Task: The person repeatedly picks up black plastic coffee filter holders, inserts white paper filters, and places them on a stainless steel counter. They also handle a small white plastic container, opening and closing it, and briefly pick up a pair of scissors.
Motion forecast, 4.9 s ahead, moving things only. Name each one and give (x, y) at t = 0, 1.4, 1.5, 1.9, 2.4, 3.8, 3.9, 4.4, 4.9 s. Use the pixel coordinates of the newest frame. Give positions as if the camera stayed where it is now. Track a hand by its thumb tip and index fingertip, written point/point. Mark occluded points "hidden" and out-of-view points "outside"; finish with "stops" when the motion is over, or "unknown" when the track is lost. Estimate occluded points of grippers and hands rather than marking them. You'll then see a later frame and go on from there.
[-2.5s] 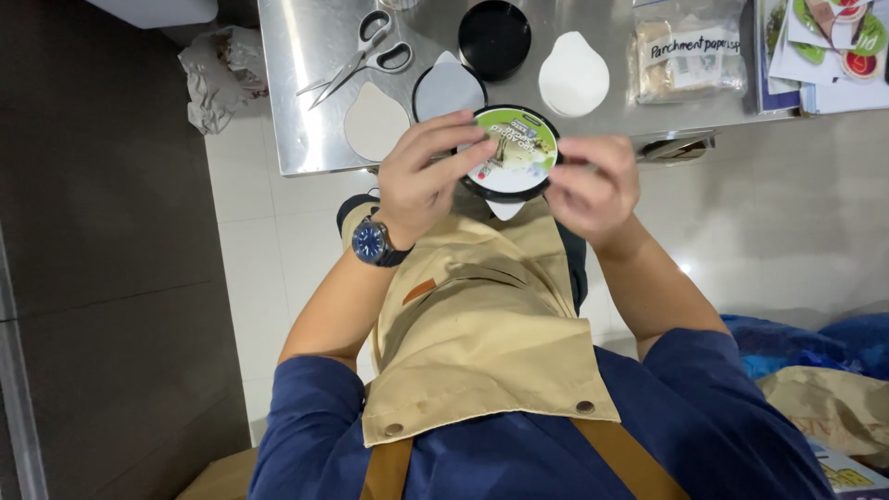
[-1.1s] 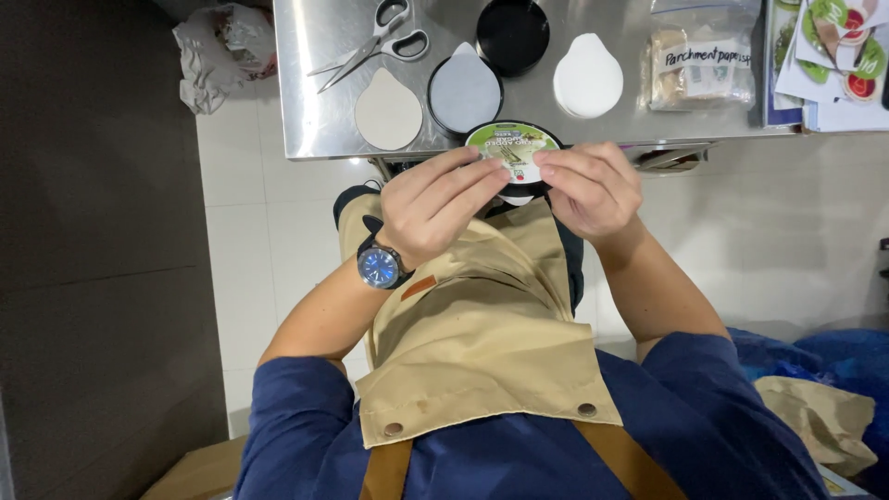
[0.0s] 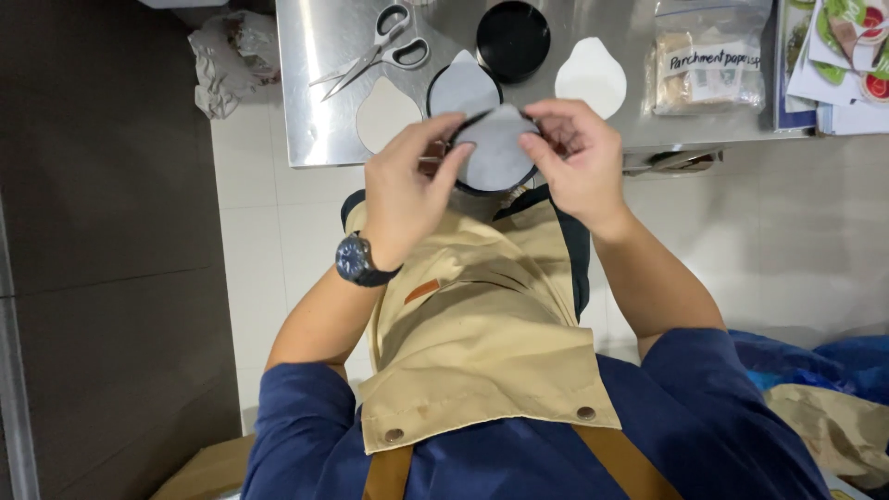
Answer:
black round lid with green label: (495, 150) (461, 102) (462, 100) (464, 95) (465, 97) (477, 90) stops
black round lid with green label: (513, 39) (513, 39) (513, 39) (513, 39) (513, 39) (547, 50) (519, 80) (435, 107) (465, 146)
teardrop parchment paper liner: (495, 150) (460, 99) (461, 97) (462, 92) (465, 94) (476, 86) stops
left hand: (468, 145)/(459, 114) (431, 96)/(428, 67) (430, 97)/(429, 69) (428, 93)/(431, 67) (435, 91)/(432, 64) (512, 115)/(510, 76) (507, 113)/(502, 77) (415, 120)/(411, 108) (445, 155)/(447, 141)
right hand: (522, 133)/(530, 108) (467, 148)/(479, 99) (468, 148)/(478, 99) (466, 149)/(473, 91) (466, 148)/(475, 88) (581, 84)/(586, 87) (556, 126)/(539, 136) (571, 121)/(581, 95) (593, 107)/(589, 109)

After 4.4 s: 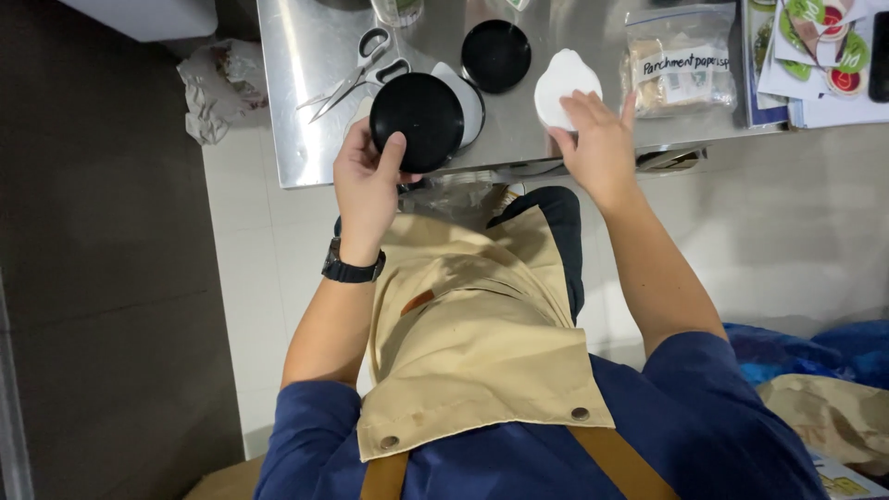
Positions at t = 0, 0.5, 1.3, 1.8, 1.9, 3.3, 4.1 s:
black round lid with green label: (417, 122) (449, 157) (518, 154) (509, 165) (508, 169) (476, 181) (446, 111)
teardrop parchment paper liner: (567, 87) (568, 90) (515, 149) (508, 167) (507, 176) (482, 190) (445, 106)
left hand: (398, 135)/(394, 124) (430, 167)/(431, 154) (495, 166)/(497, 152) (498, 175)/(490, 153) (497, 181)/(495, 161) (445, 185)/(449, 169) (412, 101)/(408, 81)
right hand: (552, 127)/(560, 102) (572, 113)/(568, 115) (546, 170)/(578, 133) (537, 163)/(562, 121) (537, 163)/(548, 136) (508, 170)/(502, 162) (455, 155)/(461, 96)

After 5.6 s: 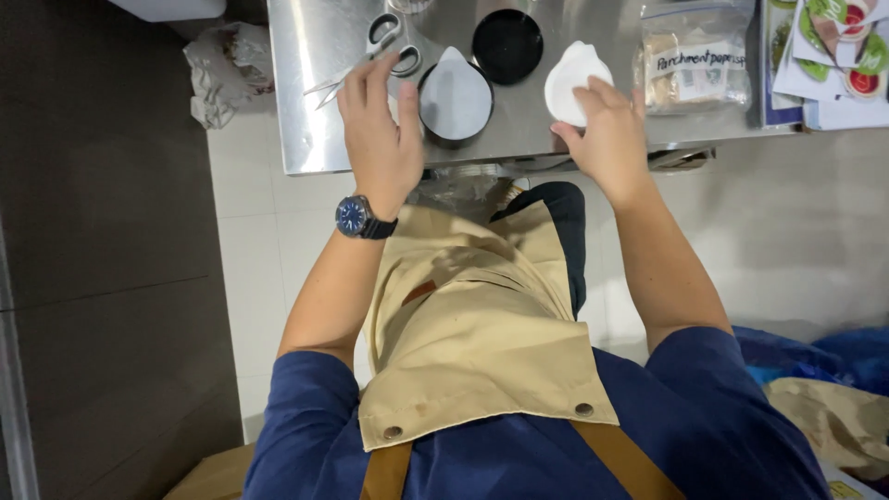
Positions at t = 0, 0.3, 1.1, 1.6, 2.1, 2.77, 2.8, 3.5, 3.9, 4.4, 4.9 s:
black round lid with green label: (507, 46) (507, 46) (522, 85) (449, 116) (456, 141) (468, 160) (468, 160) (495, 157) (493, 155) (494, 173) (485, 180)
teardrop parchment paper liner: (576, 83) (576, 83) (576, 83) (576, 83) (571, 85) (549, 89) (547, 89) (478, 145) (468, 137) (465, 174) (448, 207)
left hand: (405, 87)/(398, 56) (462, 108)/(465, 84) (506, 149)/(490, 95) (417, 130)/(409, 103) (426, 151)/(420, 134) (442, 167)/(436, 148) (443, 167)/(436, 148) (458, 163)/(461, 145) (450, 162)/(458, 141) (448, 173)/(470, 173) (446, 184)/(472, 184)
right hand: (556, 127)/(575, 91) (532, 95)/(529, 69) (552, 133)/(549, 133) (554, 122)/(579, 89) (559, 110)/(562, 109) (588, 85)/(590, 93) (590, 84)/(591, 92) (537, 128)/(546, 138) (535, 140)/(545, 155) (531, 169)/(555, 170) (518, 210)/(506, 215)

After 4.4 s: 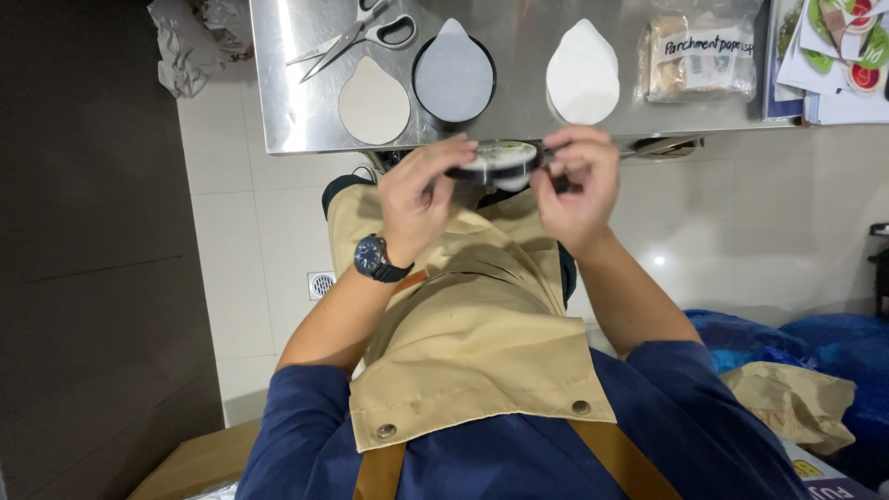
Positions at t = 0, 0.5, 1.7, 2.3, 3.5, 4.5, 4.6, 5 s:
black round lid with green label: (497, 160) (491, 168) (507, 174) (504, 177) (459, 143) (454, 78) stops
teardrop parchment paper liner: (510, 181) (491, 214) (506, 220) (508, 219) (459, 142) (454, 74) stops
left hand: (448, 158)/(472, 159) (447, 170)/(475, 171) (466, 178)/(492, 172) (465, 178)/(490, 176) (432, 138)/(429, 114) (421, 69)/(415, 43) stops
right hand: (534, 156)/(560, 158) (522, 200)/(509, 206) (535, 208)/(516, 218) (535, 197)/(528, 197) (445, 196)/(468, 112) (451, 130)/(466, 57) stops

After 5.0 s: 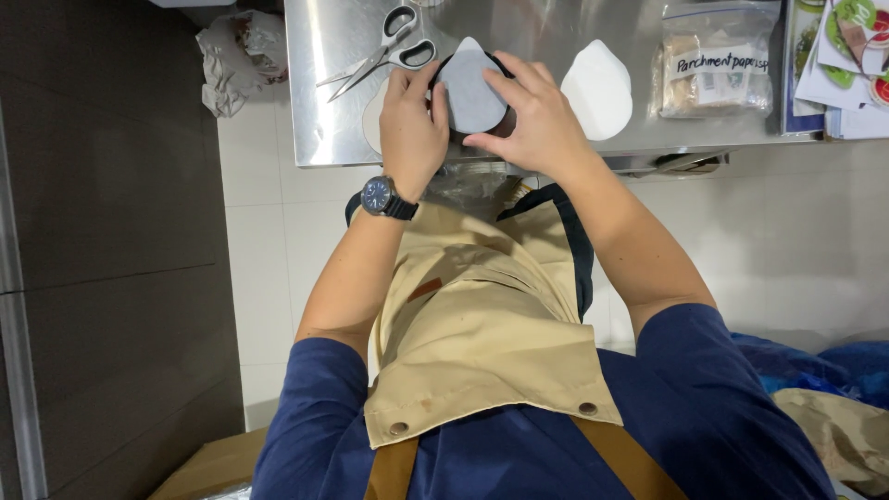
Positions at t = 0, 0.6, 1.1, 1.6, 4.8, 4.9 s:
left hand: (438, 84)/(438, 60) (415, 94)/(411, 55) (478, 167)/(480, 150) (404, 161)/(396, 139) (415, 167)/(393, 129) (416, 173)/(390, 128)
right hand: (467, 145)/(484, 72) (567, 123)/(588, 85) (586, 116)/(581, 117) (587, 117)/(586, 114) unknown

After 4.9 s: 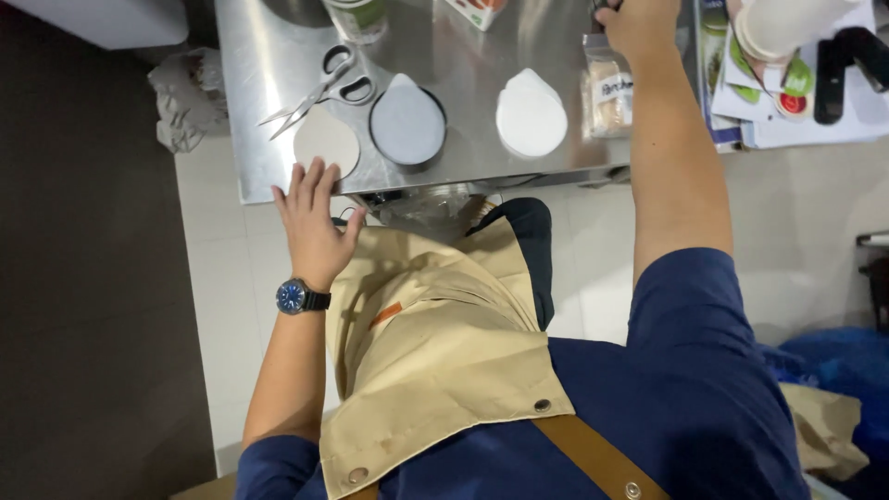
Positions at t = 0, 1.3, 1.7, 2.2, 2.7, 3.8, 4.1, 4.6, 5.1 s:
black round lid with green label: (407, 124) (432, 63) (442, 52) stops
black round lid: hidden (484, 169) (420, 153) stops
teardrop parchment paper liner: (407, 121) (431, 62) (442, 52) stops
teardrop parchment paper liner: (531, 115) (531, 115) (531, 115) (528, 119) (524, 124) (509, 147) (517, 138) (424, 186) (332, 221)
stack of black lids with paper liners: (408, 128) (433, 74) (443, 64) stops
left hand: (364, 208)/(335, 167) (420, 163)/(421, 129) (391, 180)/(387, 153) (410, 208)/(408, 183) (427, 224)/(430, 201) (453, 246)/(458, 226) (457, 247)/(461, 230) (419, 218)/(426, 193) (324, 233)/(331, 227)
right hand: (601, 7)/(613, 21) (491, 213)/(505, 209) (431, 193)/(436, 185) (509, 157)/(514, 141) (516, 161)/(512, 146) (503, 184)/(503, 173) (525, 160)/(520, 159) (433, 215)/(429, 206) (388, 224)/(380, 204)

